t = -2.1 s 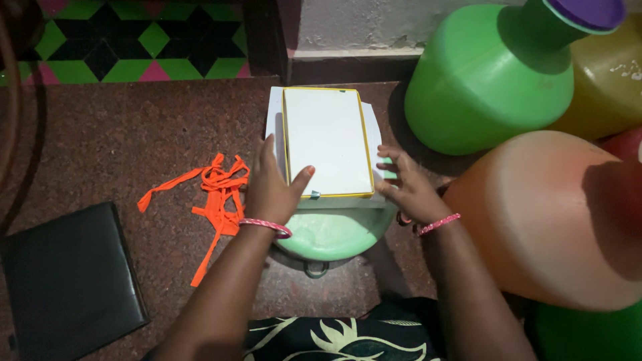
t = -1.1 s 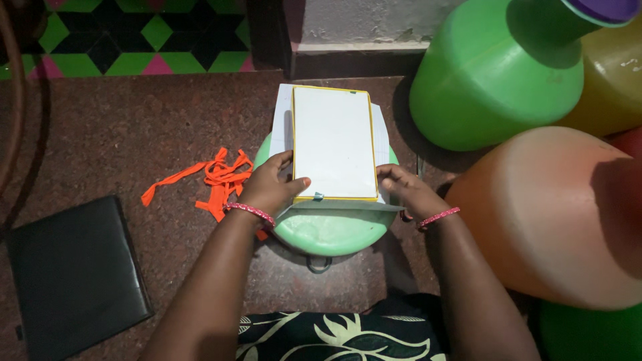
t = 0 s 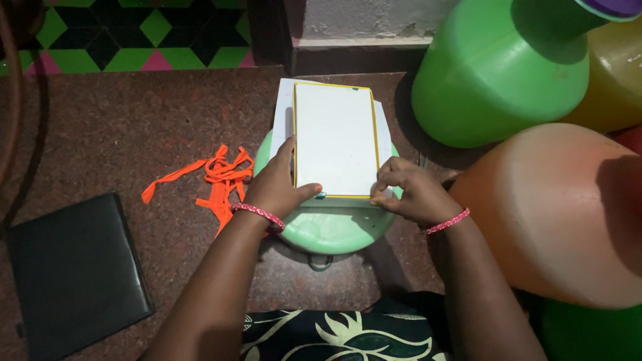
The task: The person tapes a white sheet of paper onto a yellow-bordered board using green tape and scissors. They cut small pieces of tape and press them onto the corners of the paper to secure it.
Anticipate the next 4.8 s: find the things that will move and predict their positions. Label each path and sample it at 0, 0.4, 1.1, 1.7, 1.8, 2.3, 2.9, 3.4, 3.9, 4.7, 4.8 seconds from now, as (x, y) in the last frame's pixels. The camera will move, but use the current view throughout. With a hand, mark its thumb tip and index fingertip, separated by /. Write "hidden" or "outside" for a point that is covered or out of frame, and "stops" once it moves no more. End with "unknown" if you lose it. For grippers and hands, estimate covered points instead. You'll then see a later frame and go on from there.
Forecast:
left hand: (320, 193)/(292, 135) (317, 193)/(293, 136) (306, 167)/(281, 146) (303, 172)/(295, 158) (304, 173)/(295, 156) (315, 177)/(306, 150) (344, 201)/(338, 198) (345, 198)/(339, 196) (345, 196)/(336, 197) (314, 162)/(308, 150) (304, 155)/(297, 141)
right hand: (376, 206)/(375, 195) (380, 200)/(381, 193) (385, 177)/(382, 170) (386, 194)/(379, 176) (385, 196)/(377, 177) (391, 187)/(392, 174) (376, 208)/(376, 194) (375, 201)/(376, 196) (372, 200)/(375, 193) (416, 184)/(417, 181) (418, 180)/(419, 182)

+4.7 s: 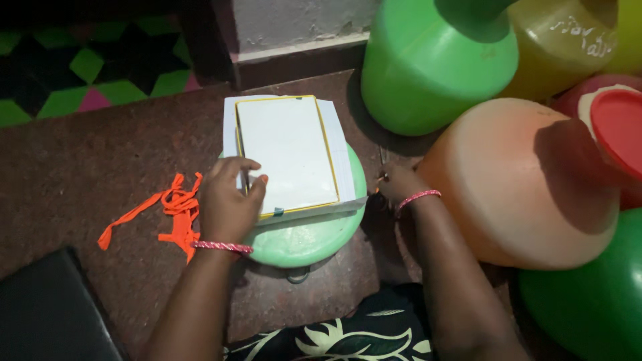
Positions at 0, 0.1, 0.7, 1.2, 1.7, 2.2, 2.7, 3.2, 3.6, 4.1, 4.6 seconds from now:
green tape roll: (298, 275) (298, 275) (292, 277) (305, 196) (316, 172) (310, 173) (315, 176) (297, 177) (305, 179) stops
left hand: (262, 181)/(254, 170) (249, 175)/(240, 163) (236, 169)/(225, 158) (285, 179)/(275, 145) (309, 194)/(287, 144) (297, 191)/(283, 158) (317, 199)/(310, 175) (309, 198)/(299, 187) (316, 202)/(305, 193) (316, 209)/(305, 196) (318, 209)/(306, 195)
right hand: (374, 180)/(376, 177) (375, 176)/(377, 178) (304, 301)/(296, 294) (320, 204)/(321, 186) (338, 181)/(335, 153) (328, 181)/(333, 165) (332, 179)/(338, 168) (317, 183)/(318, 166) (323, 173)/(325, 166) (319, 179)/(320, 170) (321, 177)/(320, 170)

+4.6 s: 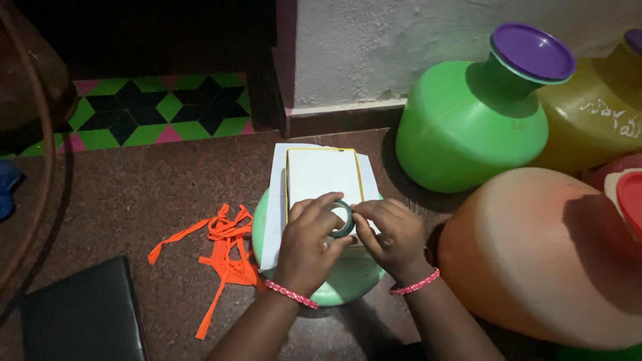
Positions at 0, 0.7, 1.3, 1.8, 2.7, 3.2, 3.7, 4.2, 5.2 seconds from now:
left hand: (348, 244)/(340, 230) (347, 243)/(339, 231) (345, 239)/(335, 227) (345, 247)/(339, 231) (344, 243)/(341, 221) (344, 246)/(342, 224) (344, 244)/(339, 221) (348, 245)/(340, 223) (348, 245)/(329, 210)

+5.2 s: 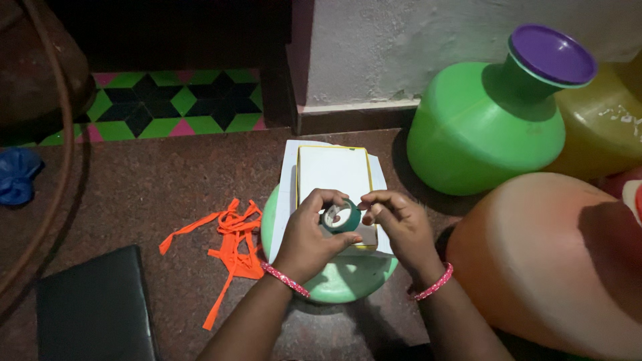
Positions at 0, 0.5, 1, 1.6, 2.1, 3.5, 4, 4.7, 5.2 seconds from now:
green tape roll: (341, 217) (344, 220) (347, 223) (345, 225) (342, 228) (315, 212) (304, 212) (302, 209) (307, 216)
scissors: hidden (422, 221) (422, 221) (422, 221) (422, 221) (425, 231) (410, 234) (366, 241) (351, 255)
left hand: (360, 240)/(341, 205) (361, 235)/(352, 198) (363, 239)/(354, 202) (359, 237)/(354, 213) (352, 237)/(352, 221) (307, 189)/(316, 194) (298, 192)/(305, 190) (299, 191)/(304, 188) (299, 183)/(313, 195)
right hand: (374, 207)/(365, 201) (365, 211)/(367, 214) (380, 201)/(364, 204) (363, 214)/(362, 212) (359, 219)/(357, 218) (416, 246)/(429, 227) (411, 233)/(411, 220) (396, 259)/(386, 218) (383, 260)/(372, 224)

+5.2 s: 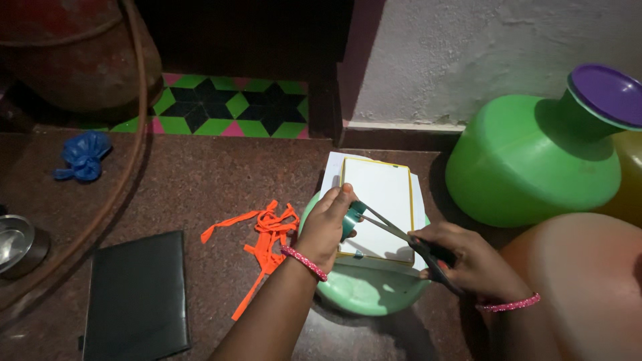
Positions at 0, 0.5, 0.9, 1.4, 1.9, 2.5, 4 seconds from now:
green tape roll: (349, 221) (347, 225) (350, 225) (356, 227) (351, 223) hidden (266, 243)
scissors: (413, 243) (406, 244) (405, 244) (408, 246) (409, 245) (454, 253) (438, 240)
left hand: (346, 188)/(356, 202) (350, 201)/(358, 203) (358, 209)/(360, 210) (360, 211)/(362, 213) (353, 205)/(355, 205) (276, 231)/(271, 228) (378, 251)/(369, 209)
right hand: (420, 274)/(412, 237) (410, 274)/(402, 237) (411, 271)/(401, 235) (412, 271)/(401, 237) (419, 266)/(407, 236) (448, 259)/(464, 248) (423, 253)/(427, 250)

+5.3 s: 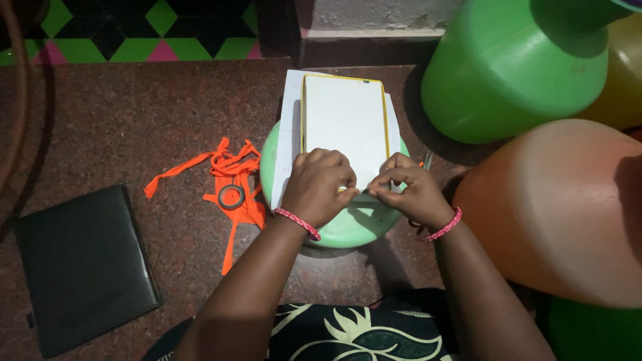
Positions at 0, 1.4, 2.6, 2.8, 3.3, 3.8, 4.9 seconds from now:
left hand: (355, 193)/(349, 189) (357, 194)/(351, 188) (357, 193)/(353, 187) (357, 194)/(352, 187) (359, 194)/(350, 187) (363, 196)/(357, 182) (310, 151)/(289, 137)
right hand: (374, 196)/(370, 188) (375, 190)/(371, 183) (376, 185)/(369, 176) (373, 192)/(372, 188) (382, 181)/(379, 169) (372, 196)/(373, 187) (415, 159)/(407, 146)

